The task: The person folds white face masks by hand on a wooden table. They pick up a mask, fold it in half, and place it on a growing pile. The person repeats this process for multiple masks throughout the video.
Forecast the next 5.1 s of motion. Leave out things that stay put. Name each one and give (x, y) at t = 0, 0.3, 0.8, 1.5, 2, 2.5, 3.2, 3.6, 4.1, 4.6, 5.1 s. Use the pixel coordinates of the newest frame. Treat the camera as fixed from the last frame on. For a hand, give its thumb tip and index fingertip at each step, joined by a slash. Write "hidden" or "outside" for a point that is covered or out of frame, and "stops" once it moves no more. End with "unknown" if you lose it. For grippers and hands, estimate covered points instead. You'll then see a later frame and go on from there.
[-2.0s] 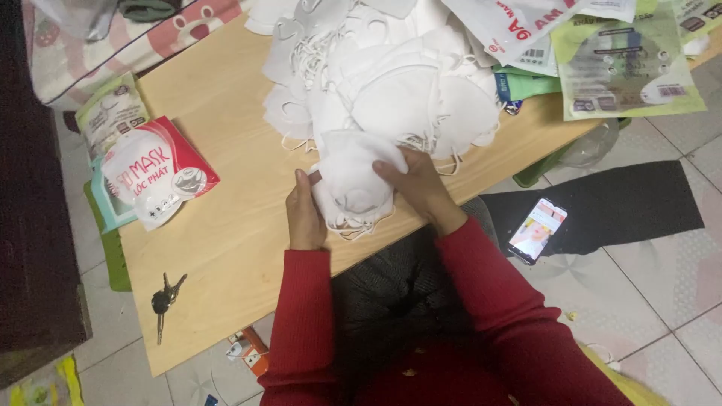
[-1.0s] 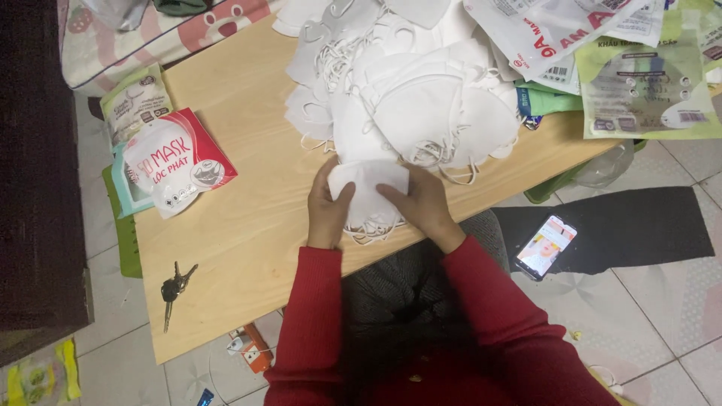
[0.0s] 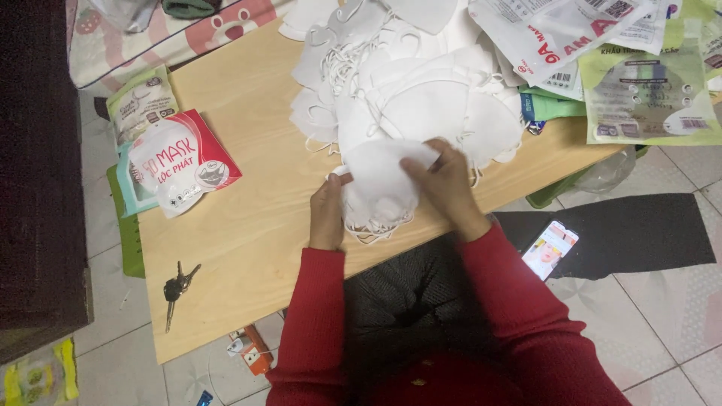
white face mask: (386, 175) (378, 194) (378, 194) hidden hidden hidden hidden hidden hidden hidden hidden
white face mask: (424, 111) (424, 111) (416, 125) (378, 192) (378, 192) hidden hidden hidden hidden hidden hidden
white face mask: hidden hidden hidden (409, 119) (415, 125) (409, 161) (388, 196) (392, 189) (383, 194) (383, 194) hidden
white face mask: hidden hidden hidden hidden hidden hidden (422, 106) (422, 106) (422, 106) (417, 120) (380, 192)
left hand: (335, 173)/(355, 173) (353, 183)/(353, 176) (355, 186)/(353, 170) (355, 182)/(354, 176) (357, 191)/(359, 177) (350, 181)/(357, 176) (347, 181)/(357, 181) (345, 177)/(356, 183) (358, 186)/(345, 162) (355, 184)/(358, 176) (358, 181)/(358, 175)
right hand: (400, 163)/(412, 153) (413, 139)/(425, 116) (450, 107)/(452, 100) (416, 141)/(417, 122) (441, 121)/(447, 106) (431, 149)/(435, 135) (412, 174)/(415, 163) (424, 164)/(427, 158) (429, 114)/(443, 87) (451, 105)/(457, 104) (401, 159)/(402, 152)

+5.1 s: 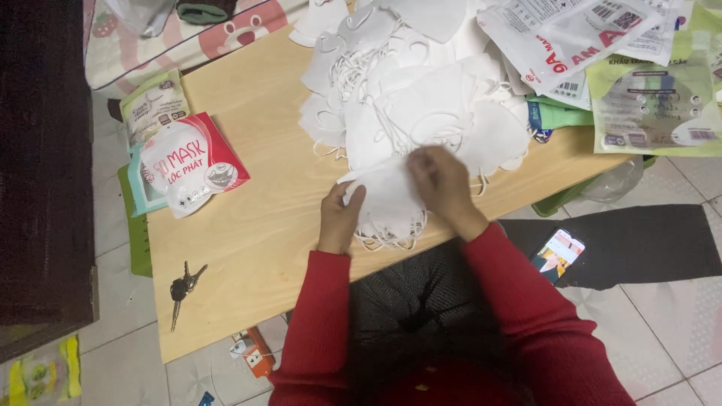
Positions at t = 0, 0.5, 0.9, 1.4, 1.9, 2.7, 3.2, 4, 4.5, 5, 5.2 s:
white face mask: (429, 107) (425, 110) (429, 113) (384, 196) (389, 195) hidden hidden hidden hidden hidden hidden
white face mask: hidden hidden hidden (434, 109) (427, 113) (393, 190) (398, 172) (392, 194) hidden hidden hidden
white face mask: hidden hidden hidden hidden hidden (423, 112) (423, 112) (427, 108) (391, 187) stops
white face mask: hidden hidden hidden hidden hidden hidden hidden hidden (421, 115) (411, 124) (411, 126)
left hand: (365, 186)/(365, 180) (363, 192)/(365, 180) (363, 193)/(366, 181) (365, 186)/(365, 178) (361, 191)/(365, 180) (358, 183)/(364, 181) (344, 177)/(361, 182) (363, 190)/(365, 178) (364, 183)/(365, 179) stops
right hand: (409, 164)/(409, 157) (447, 130)/(444, 132) (447, 125)/(457, 103) (399, 198)/(407, 183) (450, 125)/(470, 98) (418, 190)/(424, 187) (426, 179)/(432, 177) (448, 134)/(454, 134) (436, 146)/(447, 132) (453, 124)/(452, 121) (445, 131)/(448, 128)

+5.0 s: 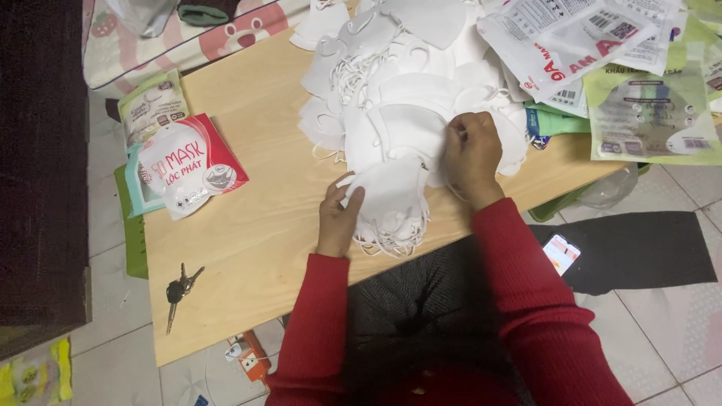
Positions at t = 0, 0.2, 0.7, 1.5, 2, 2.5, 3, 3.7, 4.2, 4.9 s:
white face mask: (412, 130) (412, 131) (414, 146) (394, 189) hidden hidden hidden hidden hidden hidden
white face mask: hidden hidden hidden (400, 129) (383, 181) (382, 185) hidden hidden hidden hidden
white face mask: hidden hidden hidden hidden (422, 125) (410, 129) (417, 153) (390, 189) (390, 189) hidden
white face mask: hidden hidden hidden hidden hidden hidden hidden (415, 121) (422, 122) (420, 161)
left hand: (364, 189)/(365, 184) (364, 189)/(365, 184) (358, 187)/(361, 182) (365, 190)/(347, 165) (364, 183)/(364, 178) (362, 189)/(355, 175) (365, 193)/(355, 168) (366, 187)/(366, 181) (366, 192)/(364, 176) (336, 178)/(354, 169)
right hand: (453, 130)/(453, 127) (445, 137)/(449, 134) (463, 132)/(461, 128) (430, 133)/(436, 125) (405, 181)/(414, 184) (439, 140)/(448, 126) (450, 151)/(454, 146) (433, 140)/(445, 127) (441, 121)/(453, 111) (446, 150)/(453, 132)

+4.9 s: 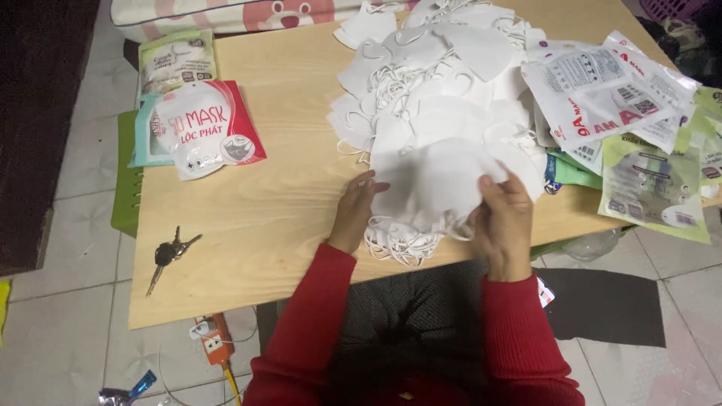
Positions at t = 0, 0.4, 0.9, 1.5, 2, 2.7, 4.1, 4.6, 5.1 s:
white face mask: (451, 180) (428, 187) (407, 196) (413, 199) hidden hidden hidden hidden hidden
white face mask: hidden (440, 129) (440, 129) (444, 130) (403, 193) (400, 198) hidden hidden hidden
white face mask: hidden hidden hidden hidden (442, 124) (459, 140) (436, 106) (464, 98) (445, 121)
white face mask: hidden hidden hidden hidden hidden hidden (364, 131) (396, 148) (386, 150)
left hand: (367, 178)/(380, 174) (377, 189)/(384, 190) (387, 192)/(374, 167) (386, 203)/(389, 189) (380, 193)/(381, 198) (378, 190)/(374, 202) (428, 114)/(400, 72) (399, 130)/(388, 116) (371, 130)/(365, 117)
right hand: (479, 176)/(489, 161) (478, 187)/(478, 180) (421, 196)/(433, 181) (471, 129)/(478, 124) (445, 161)/(450, 152) (493, 130)/(499, 130) (457, 112)/(463, 102) (414, 143)/(411, 134) (472, 123)/(473, 104)

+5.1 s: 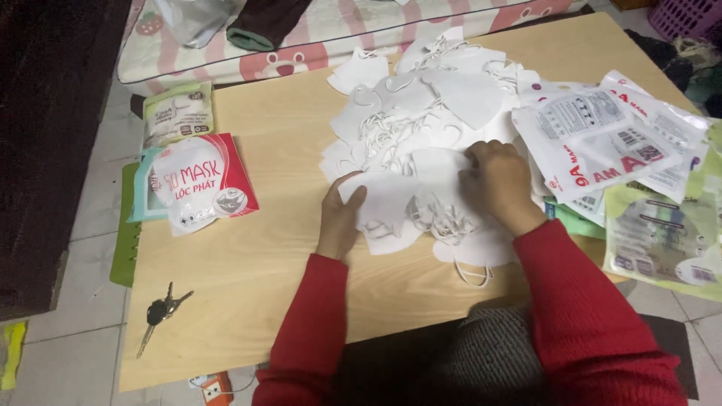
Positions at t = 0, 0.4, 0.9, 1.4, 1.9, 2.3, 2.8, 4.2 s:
white face mask: (442, 175) (424, 193) (400, 219) (387, 209) (387, 209) hidden hidden hidden
white face mask: hidden hidden hidden (454, 185) (452, 181) (399, 222) (394, 211) hidden
white face mask: hidden hidden hidden hidden hidden hidden (457, 187) (385, 207)
left hand: (364, 188)/(360, 172) (353, 187)/(353, 170) (375, 197)/(366, 168) (356, 194)/(365, 180) (352, 193)/(358, 179) (380, 202)/(380, 187) (365, 196)/(366, 181) (352, 193)/(353, 178)
right hand: (471, 176)/(471, 156) (463, 176)/(463, 166) (417, 200)/(419, 193) (484, 181)/(489, 162) (488, 160)/(485, 155) (430, 188)/(428, 180) (477, 190)/(482, 172) (471, 172)/(479, 165)

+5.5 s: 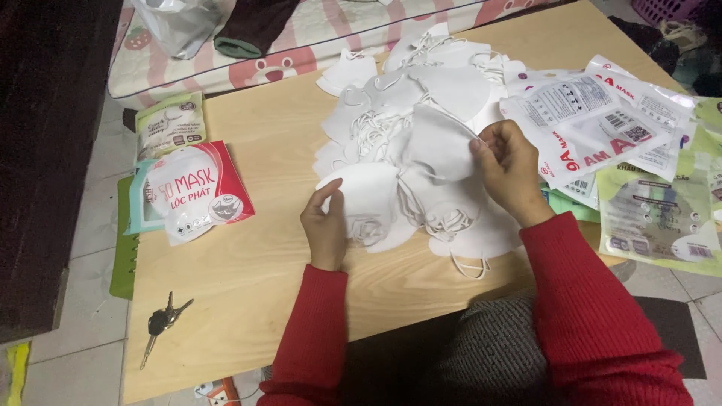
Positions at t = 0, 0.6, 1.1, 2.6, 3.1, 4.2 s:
white face mask: (442, 144) (380, 207) (372, 202) hidden hidden hidden
white face mask: hidden (432, 181) (445, 158) (382, 211) (385, 213) hidden
white face mask: hidden hidden hidden hidden (445, 179) (385, 211)
left hand: (336, 192)/(337, 179) (353, 194)/(352, 185) (344, 194)/(346, 183) (361, 196)/(363, 188) (363, 200)/(342, 169) (362, 194)/(362, 189)
right hand: (476, 144)/(481, 142) (449, 171)/(450, 154) (471, 153)/(479, 148) (409, 193)/(410, 186) (465, 171)/(473, 148) (459, 165)/(471, 149)

